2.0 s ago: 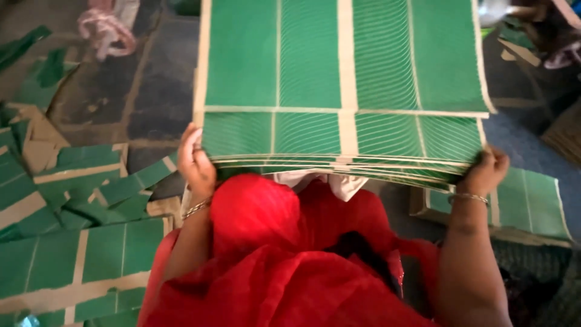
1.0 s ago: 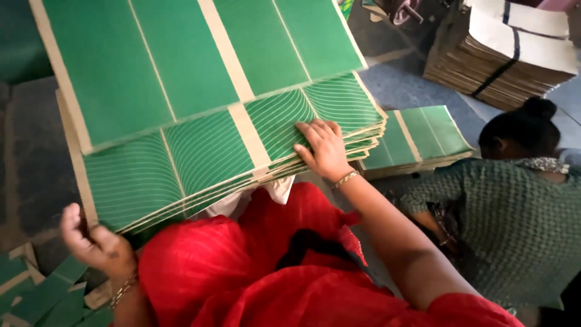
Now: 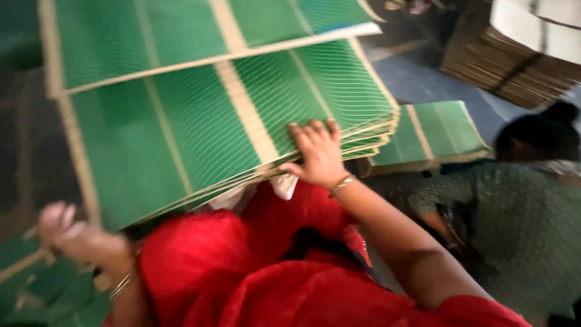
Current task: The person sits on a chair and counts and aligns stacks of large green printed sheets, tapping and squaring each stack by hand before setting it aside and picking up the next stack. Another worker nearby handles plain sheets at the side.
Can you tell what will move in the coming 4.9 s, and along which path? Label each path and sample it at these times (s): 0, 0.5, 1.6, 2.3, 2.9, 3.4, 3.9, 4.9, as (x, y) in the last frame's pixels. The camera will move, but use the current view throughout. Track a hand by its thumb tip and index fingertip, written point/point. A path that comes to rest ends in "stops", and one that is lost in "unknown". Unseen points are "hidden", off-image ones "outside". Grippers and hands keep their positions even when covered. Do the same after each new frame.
stack of green printed sheets: (227, 123) (233, 114) (238, 117) (266, 134) (253, 119) (252, 122) (255, 122) (239, 128)
left hand: (70, 230)/(55, 210) (94, 220)/(50, 209) (113, 204)/(95, 190) (106, 216)/(85, 194) (98, 208)/(82, 193) (79, 213)/(33, 207) (114, 200)/(87, 194) (92, 214)/(77, 196)
right hand: (278, 167)/(293, 124) (293, 158)/(307, 112) (289, 156)/(299, 127) (401, 102)/(406, 93) (411, 105)/(409, 103) (407, 99)/(403, 96) (395, 100)/(394, 98) (386, 108)/(390, 101)

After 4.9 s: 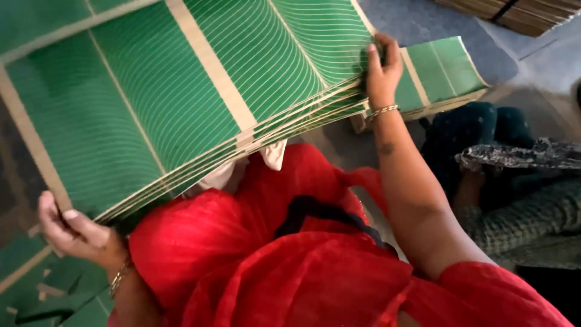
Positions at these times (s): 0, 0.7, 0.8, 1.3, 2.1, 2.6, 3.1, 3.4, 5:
stack of green printed sheets: (204, 95) (192, 89) (181, 91) (205, 104) (182, 103) (186, 99) (192, 112) (197, 101) hidden
left hand: (66, 212)/(44, 197) (59, 238)/(16, 214) (60, 236)/(28, 205) (75, 214)/(54, 200) (54, 242)/(43, 227) (52, 271)/(49, 247) (49, 252)/(45, 235) (69, 219)/(60, 205) (90, 171)/(110, 151)
right hand: (373, 45)/(377, 36) (305, 88)/(310, 50) (302, 90)/(306, 54) (277, 115)/(285, 75) (256, 145)/(256, 91) (257, 141)/(259, 87) (261, 137)/(262, 82) (262, 131)/(265, 76) unknown

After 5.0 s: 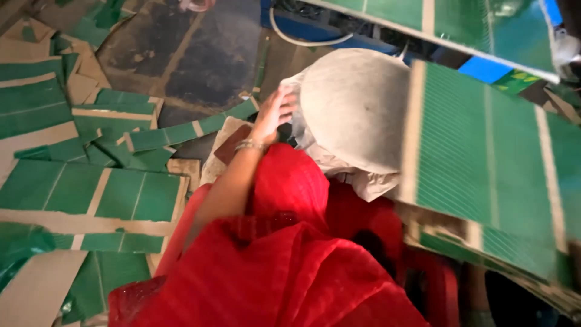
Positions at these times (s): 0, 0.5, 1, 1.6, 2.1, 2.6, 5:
stack of green printed sheets: hidden (564, 249) (563, 318) stops
stack of green printed sheets: hidden (401, 76) (371, 134) (373, 115) (374, 123) (385, 110) (337, 94)
left hand: (280, 89)/(291, 90) (275, 70)/(250, 51) (258, 119)/(259, 111) (255, 119)/(251, 108) (249, 115)/(250, 113) (247, 115)/(242, 98) unknown

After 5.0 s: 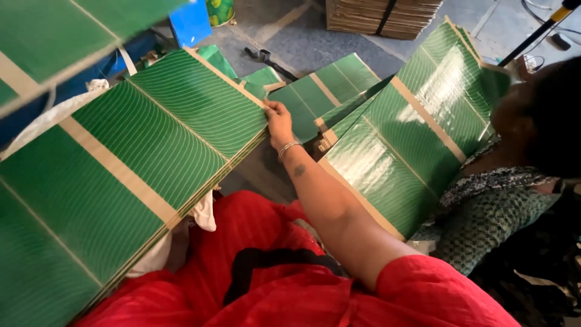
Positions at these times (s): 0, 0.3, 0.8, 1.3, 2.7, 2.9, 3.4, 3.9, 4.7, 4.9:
stack of green printed sheets: (113, 177) (132, 191) (118, 174) (139, 188) (191, 161) (203, 173) (207, 178) (169, 170) (188, 194) (157, 168)
green printed sheet: hidden hidden hidden hidden (103, 93) (135, 108) (138, 136) (154, 158) hidden hidden
right hand: (266, 106)/(264, 102) (263, 111)/(260, 107) (272, 108)/(271, 104) (270, 107)/(271, 102) (299, 102)/(299, 101) (299, 103)/(300, 103) (323, 97)/(306, 97) (321, 97)/(303, 100) (318, 104)/(307, 107) (321, 104)/(309, 104)

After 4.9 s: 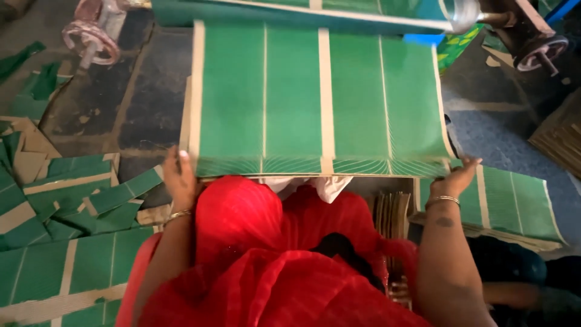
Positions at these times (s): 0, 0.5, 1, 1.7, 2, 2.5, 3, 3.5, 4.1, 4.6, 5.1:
stack of green printed sheets: (320, 118) (314, 143) (324, 114) (335, 146) (335, 142) (330, 130) (329, 142) (313, 123) (318, 117) (320, 146) (310, 117)
green printed sheet: hidden hidden hidden (338, 53) (358, 44) (338, 79) (323, 106) (311, 116) hidden hidden hidden
left hand: (185, 151)/(174, 146) (184, 158)/(175, 151) (155, 124)/(143, 113) (220, 51)/(192, 20) (253, 34)/(238, 21) unknown
right hand: (479, 160)/(464, 153) (440, 153)/(440, 147) (453, 154)/(454, 150) (458, 165)/(459, 159) (455, 162)/(458, 158) (453, 155)/(456, 151) (495, 161)/(466, 152) (481, 155)/(454, 151) (472, 153)/(461, 150) (483, 158)/(457, 159) (448, 159)/(449, 151)

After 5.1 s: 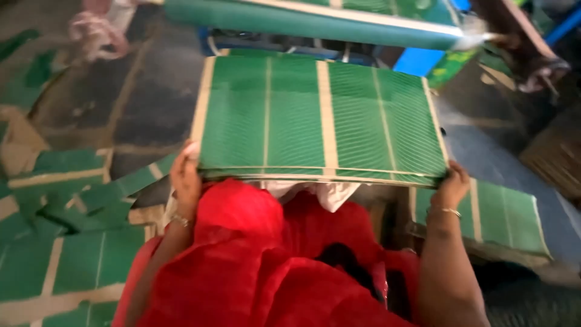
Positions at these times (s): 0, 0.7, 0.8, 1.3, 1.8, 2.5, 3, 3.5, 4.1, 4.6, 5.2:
stack of green printed sheets: (320, 120) (326, 148) (327, 152) (327, 120) (324, 120) (321, 132) (325, 119) (324, 145) (323, 120) (329, 127) (329, 146)
green printed sheet: hidden hidden hidden hidden hidden hidden hidden hidden hidden (336, 37) (347, 105)
left hand: (192, 156)/(195, 145) (193, 156)/(194, 148) (179, 156)/(187, 148) (208, 155)/(196, 144) (185, 157)/(171, 143) (184, 155)/(182, 145) (183, 163)/(177, 146) (196, 162)/(185, 148) (209, 166)/(199, 144) (183, 11)/(172, 5) (221, 61)/(213, 32)
right hand: (450, 168)/(452, 161) (451, 166)/(448, 164) (462, 164)/(457, 162) (472, 165)/(466, 157) (462, 165)/(459, 158) (455, 167)/(451, 161) (474, 170)/(463, 162) (447, 168)/(450, 160) (460, 165)/(459, 163) (459, 170)/(458, 165) (498, 183)/(469, 165)

